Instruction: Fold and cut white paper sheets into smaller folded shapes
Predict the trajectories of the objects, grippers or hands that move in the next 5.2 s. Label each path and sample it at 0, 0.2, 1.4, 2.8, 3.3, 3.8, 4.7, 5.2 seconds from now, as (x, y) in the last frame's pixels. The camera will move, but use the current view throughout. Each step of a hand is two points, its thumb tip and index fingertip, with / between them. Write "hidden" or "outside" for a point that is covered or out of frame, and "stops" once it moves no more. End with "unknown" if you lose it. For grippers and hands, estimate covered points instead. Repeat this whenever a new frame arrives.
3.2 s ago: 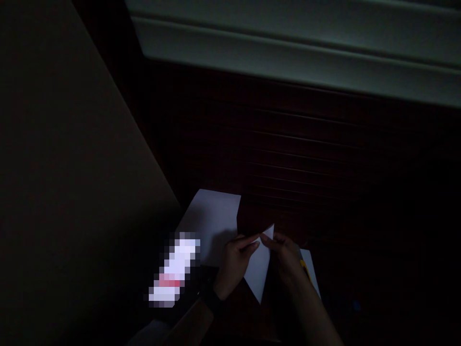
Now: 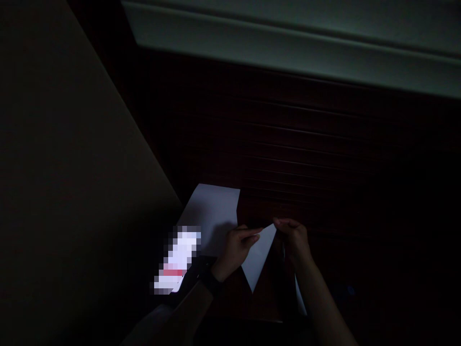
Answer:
left hand: (259, 236)/(264, 228) (259, 236)/(264, 228) (257, 234)/(261, 226) (257, 235)/(261, 225) (257, 236)/(262, 224) (257, 237)/(263, 226) (253, 231)/(259, 222) (252, 231)/(258, 221)

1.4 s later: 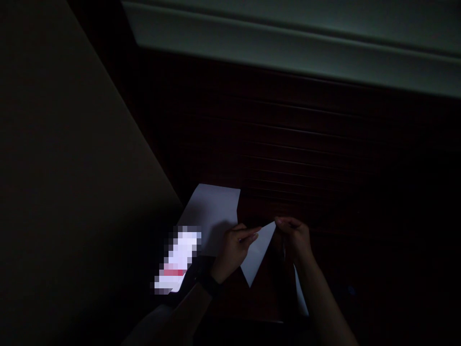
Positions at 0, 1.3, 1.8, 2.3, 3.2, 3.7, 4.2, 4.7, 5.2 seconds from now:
left hand: (258, 235)/(261, 226) (257, 235)/(261, 225) (257, 236)/(263, 225) (257, 237)/(263, 227) (253, 232)/(259, 223) (253, 231)/(258, 222) (254, 232)/(255, 235) (252, 230)/(253, 231) (250, 226)/(253, 221)

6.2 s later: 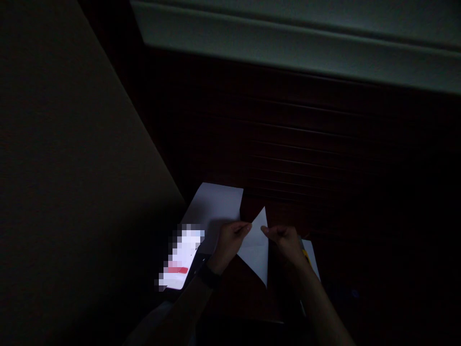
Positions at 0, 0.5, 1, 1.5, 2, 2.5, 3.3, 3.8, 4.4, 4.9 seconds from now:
folded white paper triangle: (256, 247) (257, 270) (257, 270) (256, 269) (258, 258) (266, 275) (275, 279) (276, 265) (261, 233) (260, 236)
left hand: (252, 226)/(254, 226) (261, 240)/(262, 244) (262, 243)/(264, 246) (261, 242)/(263, 246) (257, 233)/(255, 223) (257, 253)/(258, 254) (256, 262)/(258, 264) (246, 237)/(249, 237) (252, 226)/(255, 219) (254, 226)/(255, 216)

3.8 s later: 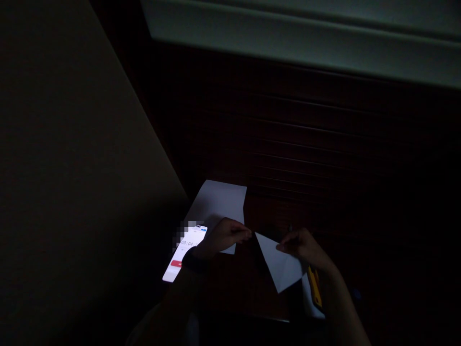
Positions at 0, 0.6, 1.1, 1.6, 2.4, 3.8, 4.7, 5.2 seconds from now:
folded white paper triangle: (279, 263) (265, 232) (264, 234) (263, 233) (262, 232) (265, 224) (259, 225) (258, 221)
left hand: (250, 235)/(253, 235) (256, 224)/(259, 217) (258, 224)/(260, 214) (257, 223)/(258, 212) (254, 221)/(257, 213) (256, 221)/(257, 209) (254, 219)/(260, 216) (258, 222)/(259, 217)
right hand: (280, 248)/(281, 250) (277, 225)/(275, 227) (274, 226)/(272, 227) (274, 224)/(271, 226) (272, 225)/(270, 231) (276, 225)/(272, 227) (270, 227)/(268, 230) (268, 228)/(266, 231)

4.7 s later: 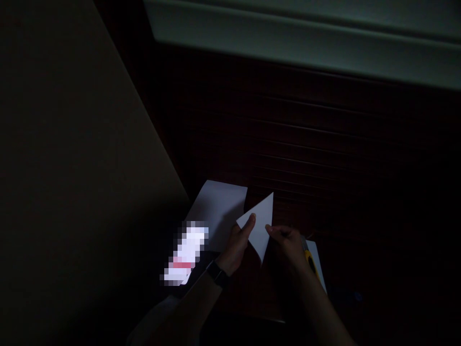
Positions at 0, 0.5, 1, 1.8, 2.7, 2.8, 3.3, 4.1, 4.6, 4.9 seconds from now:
folded white paper triangle: (259, 225) (259, 221) (257, 220) (255, 218) (250, 217) (250, 217) (248, 215) stops
right hand: (270, 228)/(268, 230) (268, 228)/(266, 232) (267, 229)/(264, 231) (265, 230)/(262, 236) (260, 233)/(258, 239) stops

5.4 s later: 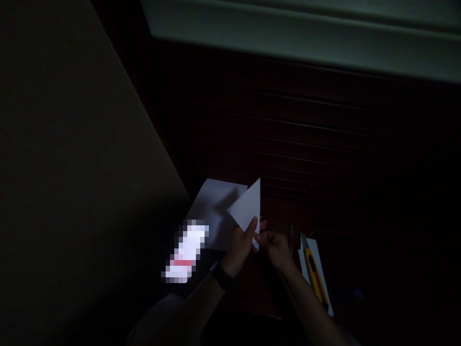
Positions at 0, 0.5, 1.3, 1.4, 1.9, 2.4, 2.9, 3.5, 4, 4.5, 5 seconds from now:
folded white paper triangle: (249, 211) (246, 210) (238, 203) (246, 207) (237, 205) (248, 209) (262, 218) (266, 216) (292, 205) (267, 214) (261, 211)
left hand: (258, 220)/(262, 218) (257, 218)/(260, 216) (249, 211)/(253, 206) (255, 216)/(258, 211) (248, 213)/(253, 207) (260, 224)/(260, 218) (269, 235)/(270, 228) (269, 234)/(267, 228) (261, 228)/(259, 223) (268, 230)/(275, 233) (257, 221)/(269, 227)
right hand: (257, 235)/(255, 244) (257, 235)/(256, 246) (263, 234)/(258, 241) (263, 231)/(257, 233) (256, 239)/(251, 239) (275, 224)/(269, 222) (276, 226)/(274, 229) (276, 226)/(275, 229) (299, 216)/(299, 220) (276, 228)/(272, 228) (273, 230)/(272, 228)

